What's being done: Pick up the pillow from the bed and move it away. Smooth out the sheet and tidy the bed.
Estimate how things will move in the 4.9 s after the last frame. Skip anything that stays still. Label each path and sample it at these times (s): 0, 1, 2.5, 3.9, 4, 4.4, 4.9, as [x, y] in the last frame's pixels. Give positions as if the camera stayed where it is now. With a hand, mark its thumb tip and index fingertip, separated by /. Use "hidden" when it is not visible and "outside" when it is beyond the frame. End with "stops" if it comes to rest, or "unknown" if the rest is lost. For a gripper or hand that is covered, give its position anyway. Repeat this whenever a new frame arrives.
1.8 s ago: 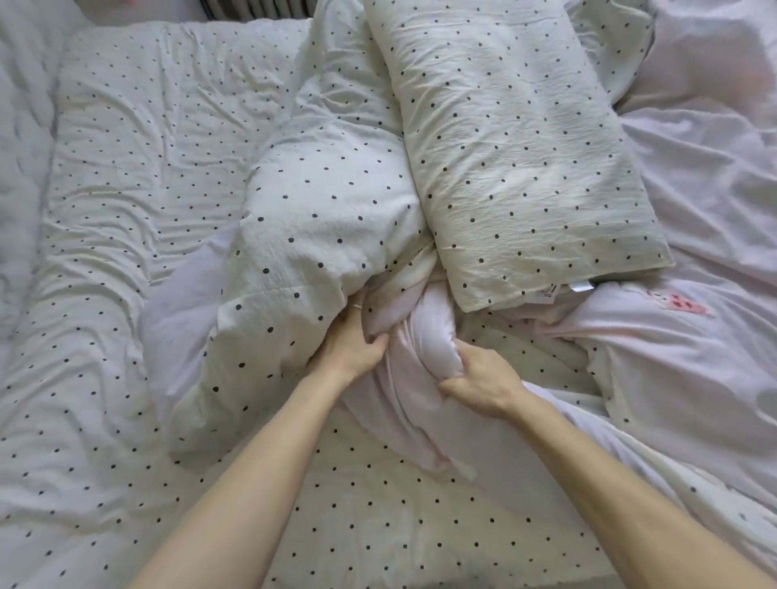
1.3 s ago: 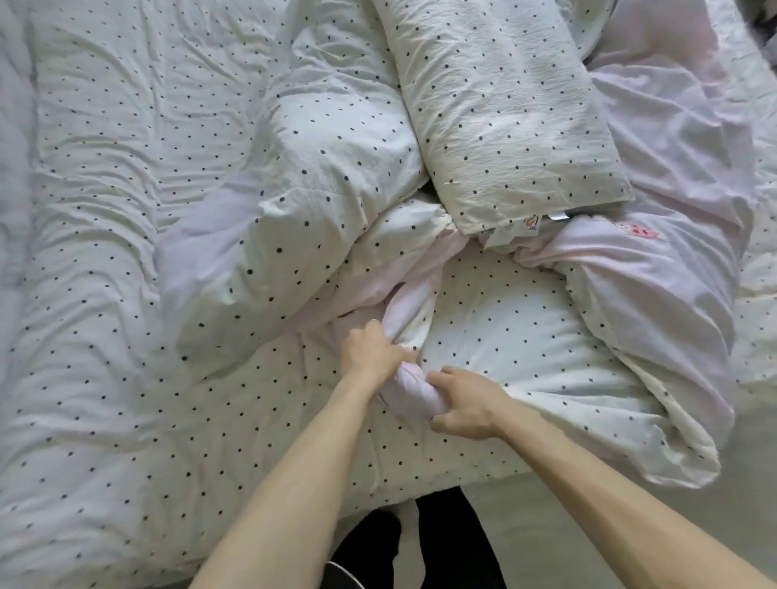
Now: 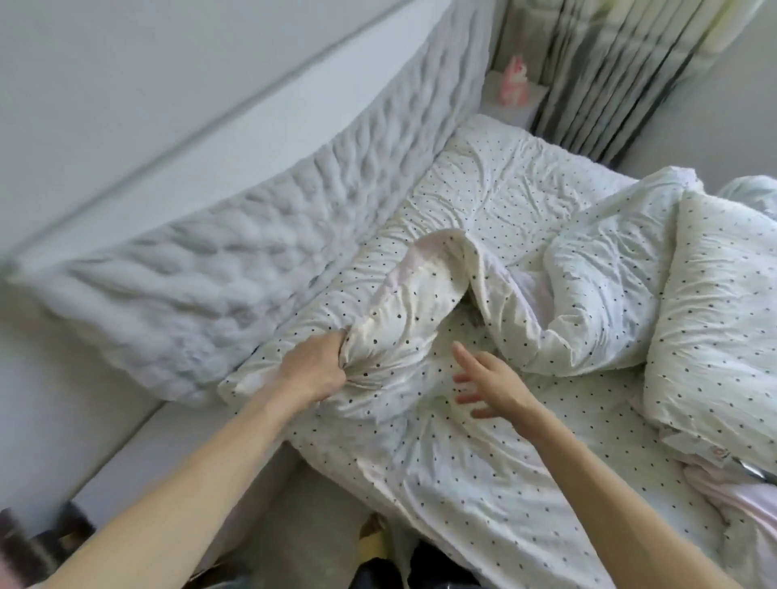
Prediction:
polka-dot duvet with lilac underside: [546, 389] [331, 350] [529, 292] [468, 224] [462, 230] [450, 244] [435, 312]
left hand: [330, 371]/[346, 353] [196, 370]/[202, 351] [439, 283]/[446, 240] [361, 219]/[361, 215] [368, 229]/[361, 223] [354, 267]/[358, 253] [310, 333]/[309, 315]
right hand: [451, 345]/[456, 364] [303, 267]/[312, 260] [487, 282]/[497, 304] [402, 229]/[406, 216] [402, 244]/[411, 228] [373, 275]/[390, 261] [373, 407]/[403, 382]

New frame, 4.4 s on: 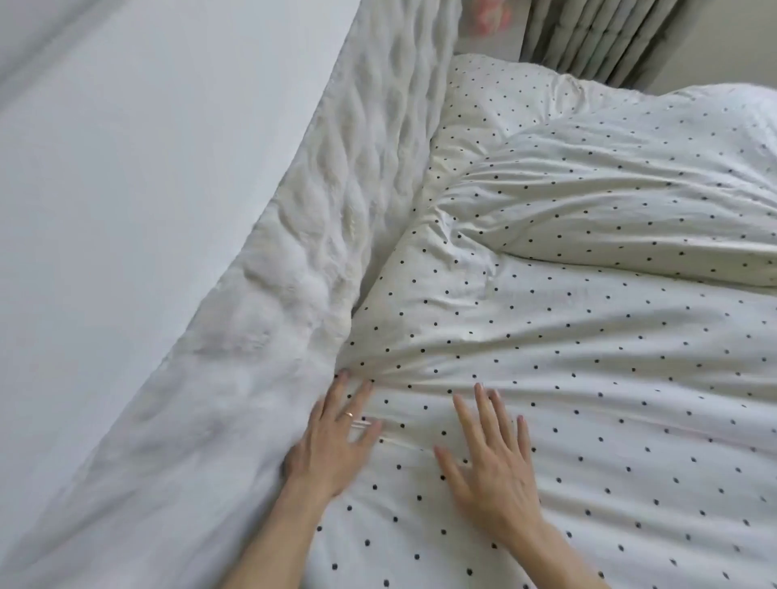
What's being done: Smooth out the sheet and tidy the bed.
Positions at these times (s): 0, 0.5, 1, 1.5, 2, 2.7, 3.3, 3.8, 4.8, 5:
polka-dot duvet with lilac underside: [571, 340] [621, 532] outside outside outside outside outside outside outside outside
left hand: [386, 423]/[379, 382] outside outside outside outside outside outside outside outside unknown
right hand: [439, 448]/[455, 396] outside outside outside outside outside outside outside outside outside

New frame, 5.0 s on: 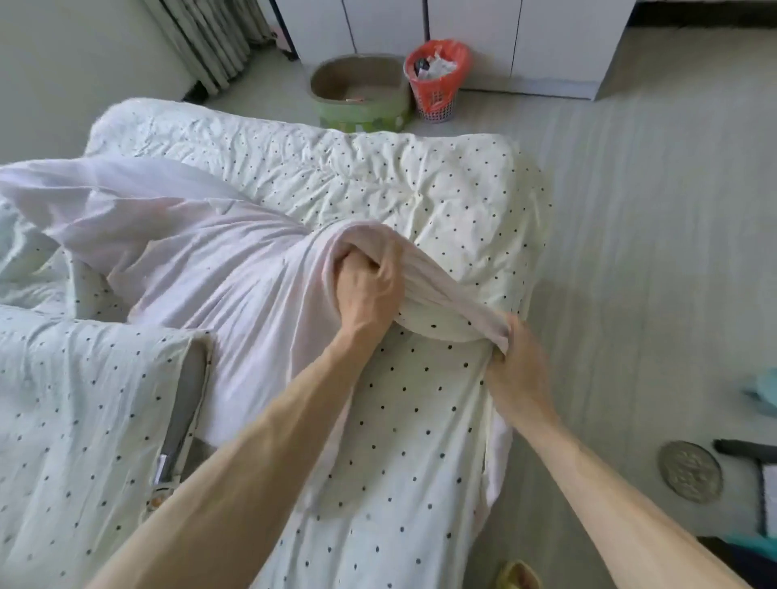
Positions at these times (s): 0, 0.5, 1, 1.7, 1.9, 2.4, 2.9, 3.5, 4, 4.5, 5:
polka-dot duvet with lilac underside: [303, 352] [305, 312] [273, 325] [357, 197] [349, 233] [341, 324] [318, 406] [319, 465] [320, 444] [330, 343] [340, 267]
left hand: [392, 239]/[389, 270] [433, 292]/[450, 282] [343, 380]/[361, 320] [489, 99]/[494, 56] [466, 206]/[467, 177] [429, 431]/[422, 394] [363, 530]/[360, 486] outside/[383, 553] [353, 519]/[355, 478] [405, 376]/[404, 346] [425, 234]/[397, 253]
right hand: [497, 354]/[486, 326] [470, 328]/[508, 292] [455, 290]/[441, 280] [566, 168]/[570, 176] [516, 245]/[544, 256] [471, 431]/[462, 461] [432, 497]/[466, 461] outside [373, 548]/[373, 491] [428, 389]/[424, 346] [516, 235]/[575, 197]

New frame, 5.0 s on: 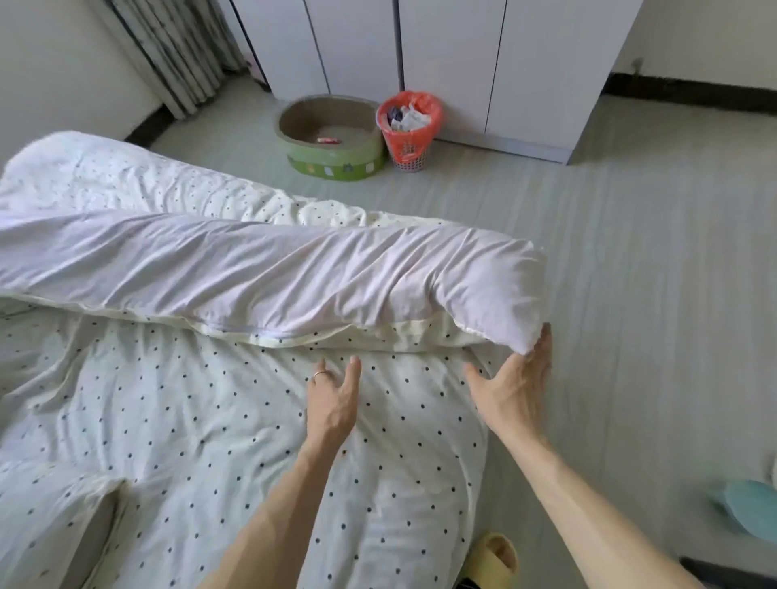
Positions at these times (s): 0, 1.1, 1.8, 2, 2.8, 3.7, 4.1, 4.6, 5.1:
polka-dot duvet with lilac underside: [243, 401] [379, 244] [390, 269] [378, 262] [287, 326] [310, 279] [320, 293] [258, 235] [168, 236]
left hand: [356, 356]/[327, 364] [423, 155]/[408, 157] [464, 243]/[454, 220] [435, 246]/[419, 228] [379, 259]/[352, 250] [385, 209]/[359, 211] [389, 220]/[360, 221] [317, 191]/[304, 205] [225, 194]/[199, 201]
right hand: [462, 365]/[531, 327] [541, 194]/[564, 212] [547, 259]/[557, 276] [507, 234]/[527, 211] [427, 218]/[437, 197] [398, 188]/[395, 184] [434, 204]/[434, 212] [325, 146]/[310, 148] [225, 162]/[184, 168]

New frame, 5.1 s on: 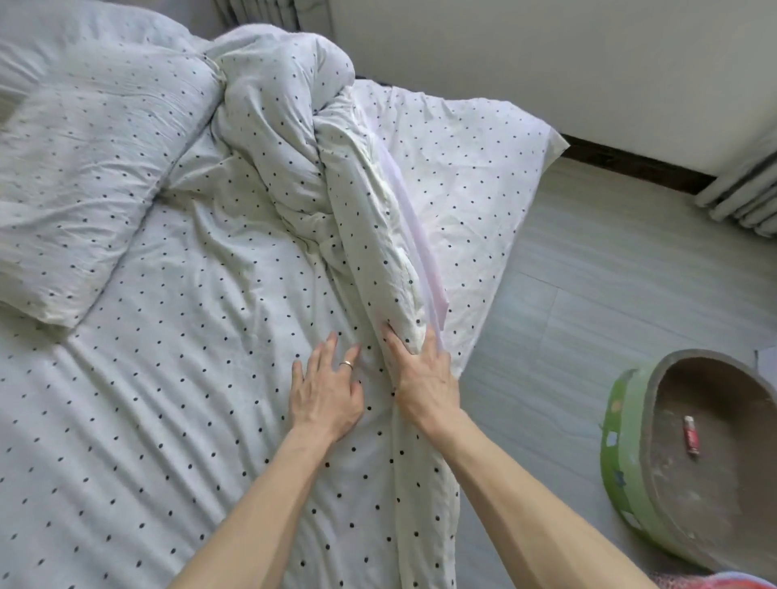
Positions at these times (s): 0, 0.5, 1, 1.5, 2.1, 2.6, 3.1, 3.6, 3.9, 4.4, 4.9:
polka-dot duvet with lilac underside: [231, 340] [301, 311] [299, 284] [311, 206] [339, 154] [378, 175] [454, 92] [454, 141] [438, 151] [406, 167] [420, 94]
left hand: [355, 378]/[354, 339] [402, 371]/[402, 335] [408, 357]/[404, 334] [431, 180]/[401, 173] [409, 119]/[373, 155] [458, 138]/[440, 155] [548, 117]/[535, 123] [542, 154]/[538, 132] [511, 180]/[506, 159] [496, 192]/[490, 169] [501, 98]/[480, 103]
right hand: [411, 372]/[383, 322] [484, 378]/[506, 345] [471, 362]/[477, 351] [477, 208]/[479, 203] [479, 147]/[492, 155] [520, 132]/[521, 151] [589, 95]/[591, 90] [565, 166]/[581, 199] [597, 182]/[583, 209] [550, 231]/[557, 228] [556, 85]/[553, 78]

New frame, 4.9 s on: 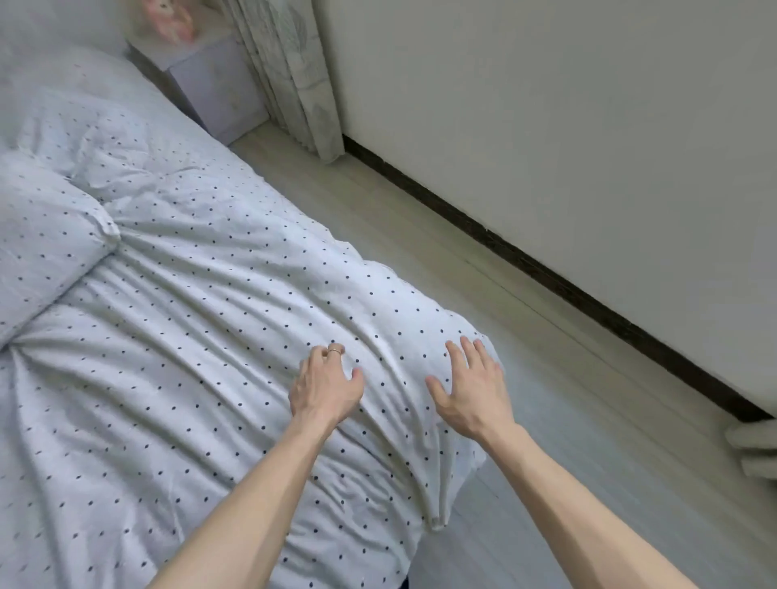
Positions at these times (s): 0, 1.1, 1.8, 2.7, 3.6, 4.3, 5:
polka-dot duvet with lilac underside: [218, 364] [231, 349] [300, 338] [323, 322] [207, 314] [206, 238] [193, 235]
left hand: [355, 366]/[342, 351] [342, 331]/[321, 324] [409, 326]/[385, 311] [415, 329]/[392, 319] [283, 273]/[260, 270] [266, 217]/[239, 225] [270, 210]/[248, 210]
right hand: [432, 373]/[452, 341] [402, 315]/[413, 318] [442, 308]/[437, 281] [499, 334]/[492, 322] [308, 225]/[311, 221] [292, 134]/[299, 141] [303, 177]/[298, 178]

